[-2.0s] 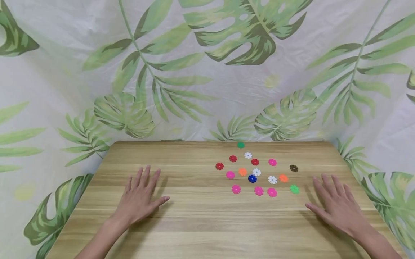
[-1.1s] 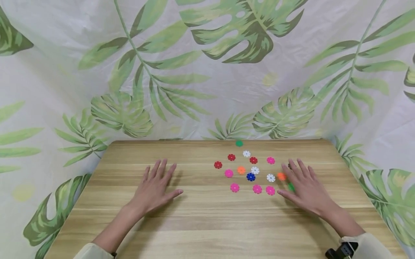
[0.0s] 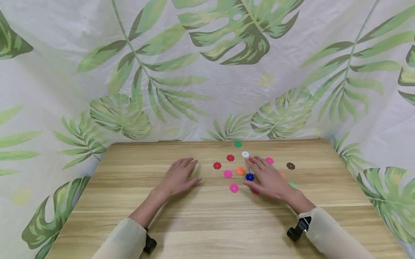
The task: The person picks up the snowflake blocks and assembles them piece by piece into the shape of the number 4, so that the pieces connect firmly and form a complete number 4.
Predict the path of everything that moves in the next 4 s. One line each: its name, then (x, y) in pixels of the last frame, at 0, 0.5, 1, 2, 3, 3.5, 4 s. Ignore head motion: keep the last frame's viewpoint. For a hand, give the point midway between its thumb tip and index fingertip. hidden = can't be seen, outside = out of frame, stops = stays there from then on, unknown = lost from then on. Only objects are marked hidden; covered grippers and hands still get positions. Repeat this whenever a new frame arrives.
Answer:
left hand: (192, 169) (200, 166) (207, 164) (210, 166) (208, 166) (208, 168) (210, 170)
right hand: (237, 170) (227, 169) (223, 171) (221, 172) (221, 172) (221, 168) (221, 168)

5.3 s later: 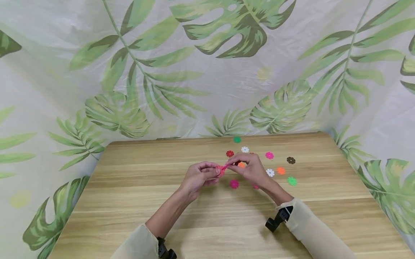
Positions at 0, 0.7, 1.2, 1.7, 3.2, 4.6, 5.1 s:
red snowflake block: (220, 171) (219, 173) (217, 175) (213, 175) (213, 177) stops
pink snowflake block: (224, 168) (223, 168) (221, 169) (217, 169) (217, 172) stops
orange snowflake block: (242, 165) (242, 165) (242, 165) (242, 165) (241, 166) (237, 165) (233, 166)
right hand: (219, 167) (220, 166) (220, 167) (227, 171) (231, 166) (229, 164) (225, 164)

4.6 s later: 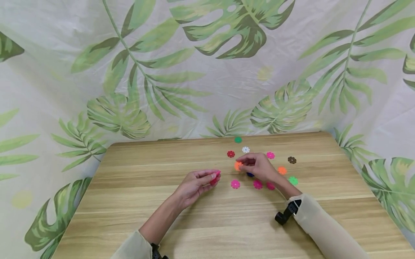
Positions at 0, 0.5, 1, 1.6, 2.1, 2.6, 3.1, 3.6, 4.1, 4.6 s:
orange snowflake block: (238, 165) (233, 166) (230, 168) (228, 170) (229, 169) (228, 169) (229, 170) (226, 171) stops
right hand: (230, 164) (226, 164) (222, 165) (221, 167) (222, 167) (221, 167) (222, 167) (225, 168) (237, 170) (243, 172)

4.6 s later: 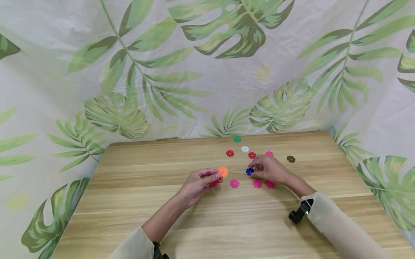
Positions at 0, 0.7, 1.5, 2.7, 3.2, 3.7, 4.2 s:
blue snowflake block: (250, 172) (250, 171) (249, 171) (239, 168) (236, 170) stops
right hand: (241, 171) (242, 172) (240, 171) (233, 167) (231, 168) (230, 170) (230, 172)

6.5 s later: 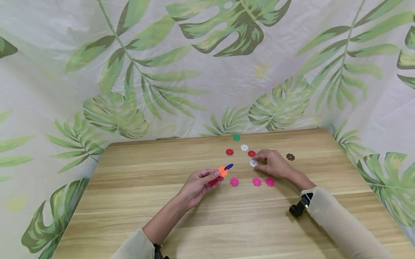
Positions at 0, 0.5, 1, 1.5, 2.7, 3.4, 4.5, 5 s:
white snowflake block: (254, 163) (254, 164) (255, 164) (253, 164) (241, 162) (237, 162) (236, 161) (234, 162)
right hand: (245, 164) (245, 163) (245, 163) (244, 163) (233, 160) (228, 161) stops

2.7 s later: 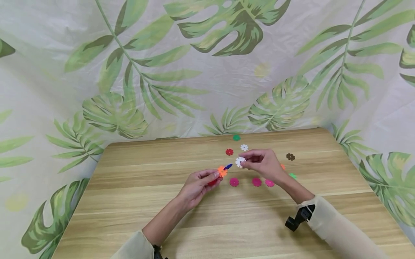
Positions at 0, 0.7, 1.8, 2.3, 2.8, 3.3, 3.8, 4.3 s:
blue snowflake block: (228, 167) (230, 167) (230, 166) (228, 167) (227, 169) (221, 168) stops
white snowflake block: (241, 162) (237, 163) (236, 161) (233, 162) (231, 164) (225, 163) stops
right hand: (232, 161) (228, 161) (227, 160) (225, 161) (224, 162) (228, 167) (226, 178) (225, 181)

